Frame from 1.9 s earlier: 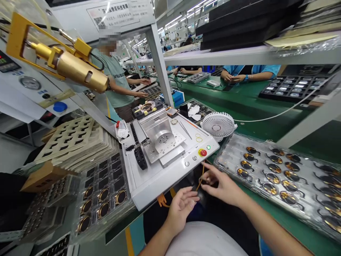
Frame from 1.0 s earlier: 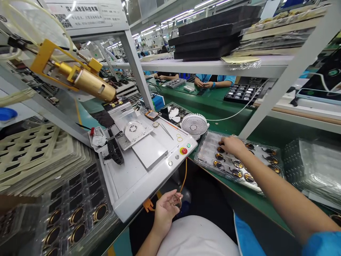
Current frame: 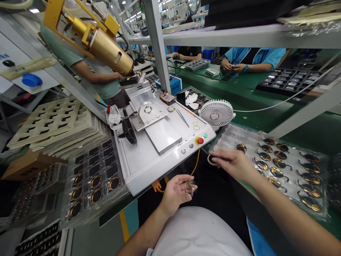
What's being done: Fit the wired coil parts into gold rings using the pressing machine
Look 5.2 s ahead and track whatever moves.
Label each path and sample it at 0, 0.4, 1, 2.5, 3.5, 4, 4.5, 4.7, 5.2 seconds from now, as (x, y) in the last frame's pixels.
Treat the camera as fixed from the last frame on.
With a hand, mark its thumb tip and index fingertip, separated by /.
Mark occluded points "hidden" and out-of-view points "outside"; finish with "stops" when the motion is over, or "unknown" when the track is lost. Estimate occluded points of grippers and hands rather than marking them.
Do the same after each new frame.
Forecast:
gold ring case: (188, 188) (191, 199) (178, 190) (176, 183) (179, 187) (180, 189) (170, 178) (173, 180) (174, 178)
black wired coil part: (213, 159) (193, 173) (179, 170) (186, 181) (181, 186) (180, 187) (169, 179) (170, 182) (170, 179)
left hand: (190, 198)/(189, 178) (190, 215)/(191, 175) (178, 202)/(179, 169) (178, 195)/(174, 175) (185, 203)/(175, 178) (186, 205)/(176, 182) (176, 188)/(168, 169) (182, 192)/(167, 167) (182, 186)/(169, 166)
right hand: (214, 156)/(209, 155) (195, 172)/(189, 167) (180, 136)/(183, 137) (183, 181)/(188, 182) (177, 187)/(185, 180) (174, 189)/(186, 190) (176, 139)/(184, 142) (177, 135)/(185, 140) (174, 180)/(181, 182)

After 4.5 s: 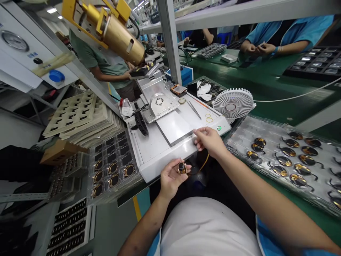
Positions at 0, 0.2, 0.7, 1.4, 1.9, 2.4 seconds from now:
gold ring case: (182, 168) (184, 170) (185, 168) (196, 171) outside outside
black wired coil part: (182, 168) (184, 170) (185, 168) (196, 171) outside outside
left hand: (187, 177)/(180, 160) (194, 182)/(179, 157) (193, 177)/(181, 157) (198, 179)/(189, 160) (196, 169)/(193, 160) (200, 167)/(196, 158)
right hand: (187, 130)/(195, 134) (188, 126)/(197, 131) (186, 170)/(193, 173) (196, 170)/(201, 169) outside outside

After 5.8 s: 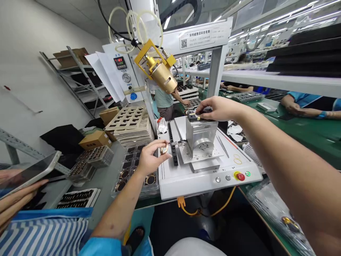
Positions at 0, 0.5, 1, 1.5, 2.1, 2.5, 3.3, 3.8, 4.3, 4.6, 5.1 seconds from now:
gold ring case: (201, 114) (227, 123) hidden hidden (216, 210) (215, 213) (215, 220) (201, 212) (219, 231) (218, 229) (208, 209)
black wired coil part: (304, 207) (304, 207) (304, 207) (304, 207) (304, 207) (294, 209) (225, 204) (204, 188) (217, 194) (219, 197) (223, 206)
gold ring case: (165, 149) (200, 111) (205, 112) (205, 112) (205, 112) hidden hidden hidden hidden hidden hidden
left hand: (171, 155)/(168, 149) (205, 114)/(202, 118) (211, 131)/(207, 117) (212, 184)/(209, 175) (216, 219)/(215, 203) (217, 222)/(215, 207) (215, 228)/(220, 203) (202, 223)/(201, 191) (226, 252)/(219, 204) (222, 250)/(218, 213) (212, 225)/(209, 197)
right hand: (200, 116)/(197, 115) (226, 128)/(228, 123) (244, 187)/(245, 173) (237, 191)/(245, 174) (212, 225)/(217, 201) (276, 204)/(277, 200) (228, 206)/(223, 209) (218, 161)/(221, 161) (216, 193)/(211, 188) (217, 196)/(215, 198) (219, 201)/(223, 207)

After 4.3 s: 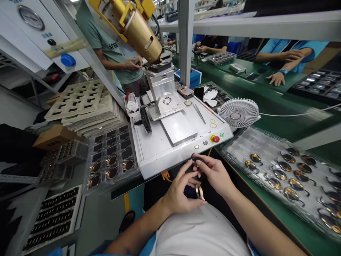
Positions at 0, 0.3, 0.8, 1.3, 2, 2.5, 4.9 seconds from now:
gold ring case: (199, 192) (198, 190) (189, 178) (189, 180) (190, 180) (184, 170) hidden
black wired coil part: (196, 161) (198, 164) (203, 171) (193, 179) (196, 178) (188, 170) hidden
left hand: (206, 205)/(198, 170) (203, 204)/(198, 177) (193, 190)/(188, 167) (191, 194)/(185, 172) (191, 193)/(184, 172) (183, 177)/(181, 163) (164, 155)/(163, 157)
right hand: (194, 161)/(190, 157) (196, 164)/(194, 165) (198, 168)/(202, 171) (188, 182)/(197, 176) (187, 180)/(195, 172) (184, 164)/(191, 165) unknown

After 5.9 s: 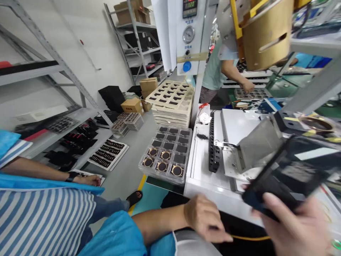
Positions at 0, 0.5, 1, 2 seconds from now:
black smartphone: (293, 174) (198, 172) (196, 176) (198, 180)
left hand: (230, 248)/(217, 234) (202, 232)/(198, 227) (205, 233)/(201, 228) (204, 232)/(201, 228)
right hand: (243, 188)/(245, 174) (191, 192)/(194, 168) (190, 194)/(194, 171) (208, 180)/(196, 166)

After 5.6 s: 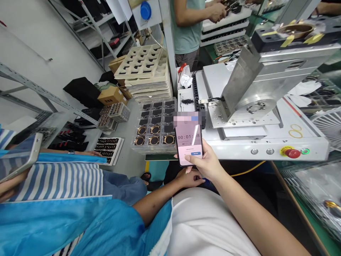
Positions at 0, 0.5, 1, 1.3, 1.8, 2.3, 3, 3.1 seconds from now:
black smartphone: (189, 139) (188, 139) (191, 140) (204, 145) (295, 160) outside outside outside
right hand: (184, 156)/(186, 139) (184, 159)/(185, 139) (188, 155)/(189, 141) (206, 157)/(203, 144) (313, 170)/(280, 160) outside outside outside

